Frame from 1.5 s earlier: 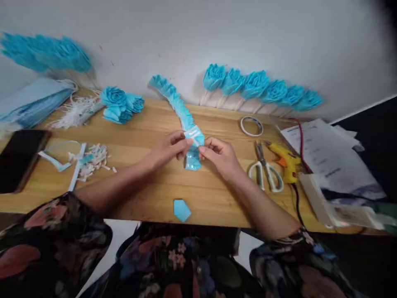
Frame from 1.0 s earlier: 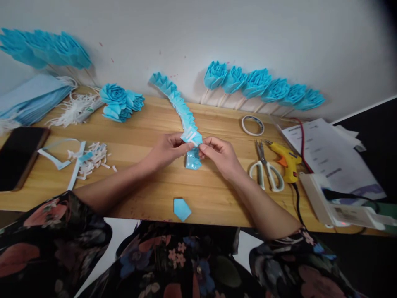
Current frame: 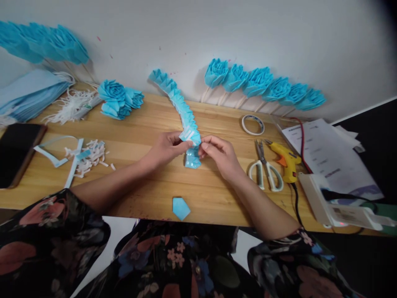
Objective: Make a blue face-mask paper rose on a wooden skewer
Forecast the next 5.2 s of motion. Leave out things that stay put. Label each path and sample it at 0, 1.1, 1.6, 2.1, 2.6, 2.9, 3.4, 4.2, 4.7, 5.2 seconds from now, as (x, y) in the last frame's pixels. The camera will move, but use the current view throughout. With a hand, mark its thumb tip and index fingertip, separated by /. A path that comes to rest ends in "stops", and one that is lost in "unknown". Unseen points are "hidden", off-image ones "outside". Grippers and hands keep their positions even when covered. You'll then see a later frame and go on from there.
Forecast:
blue pentagon petal with tape strips: (190, 137) (196, 137) (196, 139) (197, 135) (197, 132) (195, 134) (196, 132) (196, 149) (194, 148) (195, 146)
left hand: (199, 144)/(191, 148) (193, 147)/(192, 146) (192, 146)/(192, 148) (187, 140)/(186, 144) (88, 150)/(91, 149) (85, 143)/(84, 139) (191, 131)/(191, 137) (194, 143)/(186, 151) (194, 139)/(184, 150) (191, 137)/(184, 142)

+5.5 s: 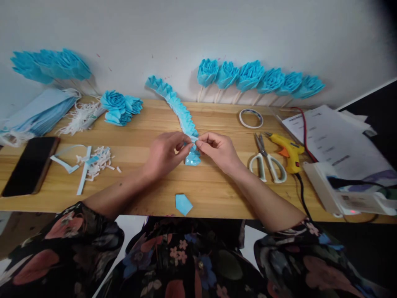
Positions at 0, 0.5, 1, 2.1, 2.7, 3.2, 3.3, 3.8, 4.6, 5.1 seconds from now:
left hand: (190, 145)/(189, 148) (190, 144)/(190, 145) (188, 145)/(189, 146) (95, 156)/(100, 149) (190, 139)/(184, 145) (181, 133)/(180, 138) (183, 136)/(182, 141) (190, 144)/(189, 144) stops

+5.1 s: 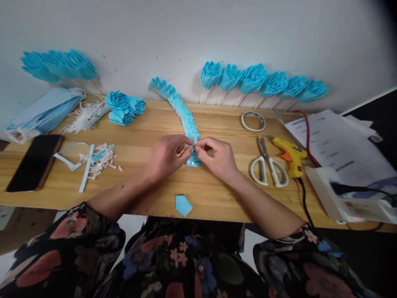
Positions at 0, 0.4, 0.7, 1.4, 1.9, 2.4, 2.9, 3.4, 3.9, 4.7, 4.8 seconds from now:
left hand: (190, 147)/(191, 146) (189, 147)/(191, 147) (189, 147)/(191, 147) (187, 139)/(187, 145) (192, 143)/(185, 146) (190, 145)/(184, 147) (188, 140)/(183, 145) (189, 144)/(191, 145) (189, 144)/(191, 147) (97, 155)/(96, 163) (90, 159)/(93, 162)
right hand: (197, 148)/(196, 153) (197, 148)/(196, 153) (197, 148)/(196, 153) (198, 146)/(198, 150) (197, 142)/(198, 149) (194, 148)/(202, 152) (196, 144)/(198, 149) (197, 146)/(197, 150) (197, 147)/(196, 153) (199, 140)/(202, 145) (197, 141)/(202, 145)

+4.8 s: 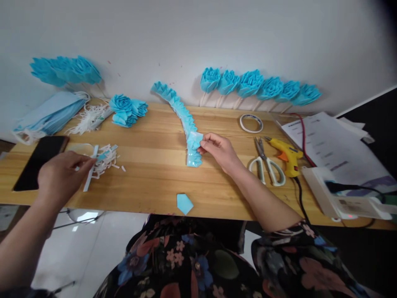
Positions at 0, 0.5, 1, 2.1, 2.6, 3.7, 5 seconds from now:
blue pentagon petal with tape strips: (195, 141) (200, 137) (202, 136) (210, 130) (211, 130) (208, 131) (207, 131)
long strip of overlapping blue petals: (183, 113) (183, 113) (183, 113) (193, 89) (190, 110) (192, 114) (192, 114)
left hand: (95, 159)/(97, 162) (144, 137)/(147, 128) (144, 86)/(146, 81) (180, 24)/(186, 23) (180, 71)/(185, 72) (188, 67)/(193, 69) (189, 71)/(193, 72)
right hand: (198, 142)/(202, 145) (204, 138)/(205, 138) (207, 136)/(206, 136) (215, 129)/(213, 131) (215, 129)/(214, 131) (212, 131)/(212, 132) (212, 132)/(211, 132)

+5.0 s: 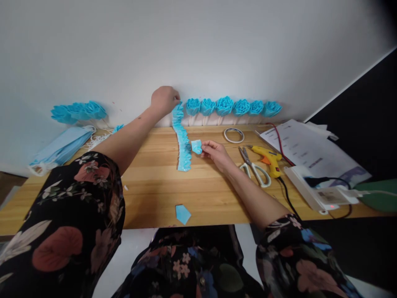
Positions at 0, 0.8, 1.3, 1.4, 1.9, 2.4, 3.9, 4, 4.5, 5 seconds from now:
long strip of overlapping blue petals: (182, 135) (183, 135) (182, 134) (182, 134) (182, 133) (183, 133) (183, 137) (183, 136) (186, 147) (186, 147)
left hand: (177, 102)/(180, 103) (184, 98)/(191, 98) (179, 93)/(185, 91) (178, 93)/(183, 91) (172, 91)/(177, 86) (173, 94)/(174, 89) (163, 115)/(159, 112) (156, 116)/(153, 114) (179, 125)/(179, 124) (186, 149)/(183, 153)

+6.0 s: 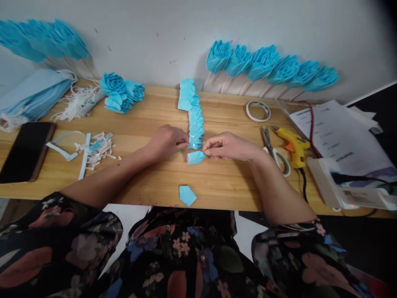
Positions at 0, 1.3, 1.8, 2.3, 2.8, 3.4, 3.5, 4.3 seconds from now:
left hand: (188, 145)/(186, 146) (188, 145)/(184, 151) (187, 145)/(183, 150) (186, 144)/(181, 150) (182, 141)/(187, 142) stops

